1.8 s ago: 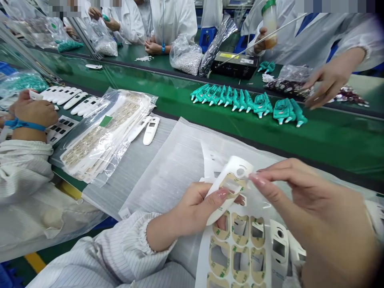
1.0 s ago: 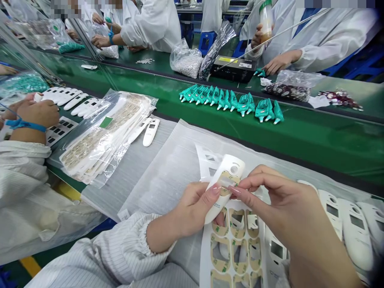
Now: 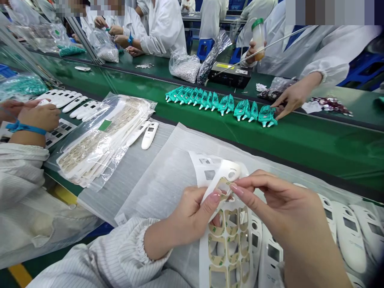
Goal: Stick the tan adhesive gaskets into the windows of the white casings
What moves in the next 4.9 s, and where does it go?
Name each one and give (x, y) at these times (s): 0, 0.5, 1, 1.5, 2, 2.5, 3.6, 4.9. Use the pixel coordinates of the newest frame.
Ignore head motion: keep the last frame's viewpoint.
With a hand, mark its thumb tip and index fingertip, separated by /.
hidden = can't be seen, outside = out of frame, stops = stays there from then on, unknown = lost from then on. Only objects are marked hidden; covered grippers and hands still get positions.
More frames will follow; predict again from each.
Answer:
white plastic casing: (222, 190) (222, 193) (218, 197) (220, 196) (219, 193) (220, 194) (218, 193) (213, 192)
white backing sheet of tan gaskets: (227, 232) (227, 234) (227, 239) (226, 234) (221, 227) (223, 229) (218, 233) (218, 208)
tan adhesive gasket: (224, 190) (224, 192) (222, 188) (223, 189) (223, 190) (223, 190) (222, 186) (214, 188)
left hand: (219, 192)/(223, 220) (213, 189)/(223, 230) (213, 186)/(228, 211) (219, 190)/(224, 218) (218, 193)/(225, 218) (218, 193)/(228, 218) (213, 189)/(225, 214) (209, 179)/(214, 176)
right hand: (235, 190)/(236, 187) (233, 190)/(238, 192) (227, 182)/(231, 185) (229, 189)/(234, 190) (228, 190)/(233, 191) (230, 191)/(235, 191) (223, 191)/(234, 165) (226, 178)/(226, 186)

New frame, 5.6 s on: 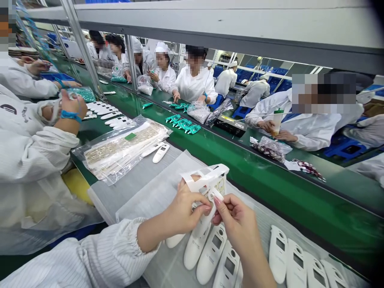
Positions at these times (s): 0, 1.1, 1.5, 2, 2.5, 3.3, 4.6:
white plastic casing: (208, 211) (212, 211) (212, 211) (210, 213) (211, 210) (212, 205) (225, 206)
white backing sheet of tan gaskets: (207, 181) (210, 184) (199, 181) (212, 185) (209, 181) (207, 179) (189, 175)
tan adhesive gasket: (209, 204) (216, 211) (218, 214) hidden hidden (217, 197) (185, 192)
left hand: (209, 207)/(213, 212) (210, 208)/(215, 212) (203, 196)/(207, 198) (215, 207)/(217, 214) (212, 205)/(214, 209) (211, 194)/(210, 200) (194, 188)/(192, 192)
right hand: (214, 197)/(216, 210) (217, 198)/(220, 211) (223, 198)/(225, 211) (220, 199)/(221, 212) (216, 198)/(219, 210) (220, 195)/(221, 204) unknown

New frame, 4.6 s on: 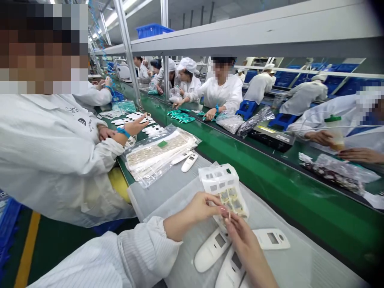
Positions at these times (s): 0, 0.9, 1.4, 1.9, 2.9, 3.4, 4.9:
white plastic casing: (268, 238) (268, 238) (268, 238) (263, 234) (260, 221) (258, 214) (258, 214)
white backing sheet of tan gaskets: (224, 192) (221, 196) (220, 191) (227, 183) (247, 212) (234, 218) (220, 166)
tan adhesive gasket: (229, 214) hidden hidden hidden (157, 162) stops
left hand: (232, 209)/(227, 212) (158, 179)/(159, 171) (192, 227)/(200, 221) (217, 192)/(217, 181) (236, 208)/(246, 188) (235, 212)/(244, 215) (218, 167)/(225, 160)

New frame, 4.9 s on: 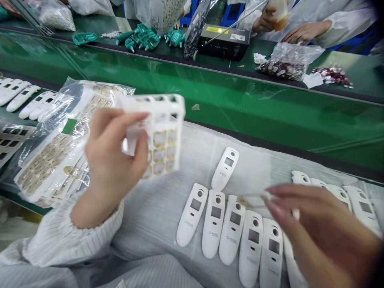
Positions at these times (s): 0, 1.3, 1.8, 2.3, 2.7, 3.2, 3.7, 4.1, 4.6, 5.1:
white plastic casing: (225, 169) (226, 155) (226, 154) (226, 154) (227, 154) (227, 154) (228, 154) (227, 155) (227, 157) (227, 158)
white backing sheet of tan gaskets: (154, 134) (221, 130) (224, 130) (224, 129) (224, 129) (225, 129) (225, 128) (224, 128) (223, 129) (221, 130)
tan adhesive gasket: (251, 200) (231, 159) stops
left hand: (152, 137)/(156, 119) (226, 174)/(218, 146) (228, 172)/(218, 146) (228, 172)/(220, 146) (228, 173)/(220, 145) (228, 172)/(222, 145) (228, 172)/(222, 145) (227, 172)/(220, 144) (228, 173)/(219, 144) (228, 173)/(223, 146)
right hand: (267, 189)/(267, 192) (236, 154)/(238, 159) (235, 156)/(237, 159) (235, 156)/(237, 160) (235, 155)/(237, 159) (236, 154)/(237, 159) (236, 154)/(237, 159) (234, 155)/(236, 159) (232, 153)/(235, 159) (232, 152)/(236, 159)

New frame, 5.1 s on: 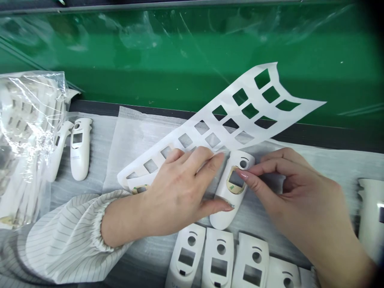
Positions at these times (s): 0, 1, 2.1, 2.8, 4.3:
white backing sheet of tan gaskets: (219, 126) (208, 133) hidden hidden hidden
left hand: (236, 212)/(224, 157) (228, 200)/(230, 157) unknown
right hand: (243, 169)/(250, 177) (247, 167)/(258, 164) unknown

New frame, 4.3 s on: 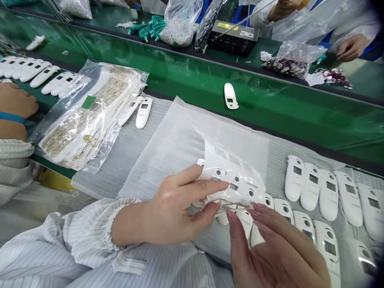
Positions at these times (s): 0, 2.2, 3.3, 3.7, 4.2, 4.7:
white backing sheet of tan gaskets: (229, 182) (167, 115) (193, 132) stops
tan adhesive gasket: (234, 206) hidden (200, 175) stops
left hand: (214, 201)/(232, 186) (171, 134)/(157, 93) (198, 186)/(201, 145) stops
right hand: (228, 213)/(244, 215) (251, 230)/(253, 242) (205, 169)/(208, 175) stops

